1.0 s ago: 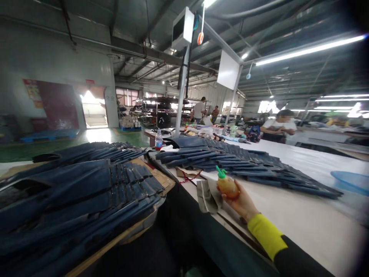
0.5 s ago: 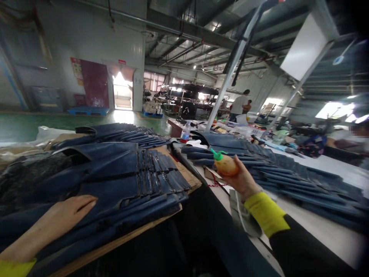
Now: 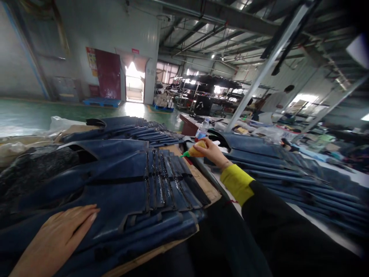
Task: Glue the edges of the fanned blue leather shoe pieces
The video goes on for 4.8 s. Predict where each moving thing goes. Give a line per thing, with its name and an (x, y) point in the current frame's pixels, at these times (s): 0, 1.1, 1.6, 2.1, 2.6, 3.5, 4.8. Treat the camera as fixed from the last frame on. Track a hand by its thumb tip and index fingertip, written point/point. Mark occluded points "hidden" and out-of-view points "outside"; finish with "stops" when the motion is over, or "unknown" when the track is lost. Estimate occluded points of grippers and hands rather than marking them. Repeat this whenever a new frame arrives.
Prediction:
amber glue bottle with green nozzle: (198, 149) (187, 150) (187, 150) (191, 157) (190, 154) (197, 164) (213, 181)
right hand: (194, 146)/(198, 142) (183, 147)/(186, 142) (183, 148)/(186, 144) (188, 152)/(189, 152) (187, 151)/(189, 148) (194, 158)/(195, 158) (209, 174)/(206, 172)

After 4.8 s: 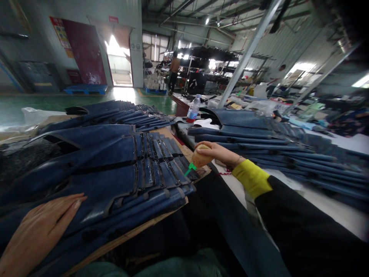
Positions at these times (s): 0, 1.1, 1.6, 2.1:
amber glue bottle with green nozzle: (201, 157) (200, 159) (192, 151) (191, 149)
right hand: (197, 151)/(194, 149) (199, 154)/(197, 149) (191, 149)/(190, 142) (189, 147)/(190, 140)

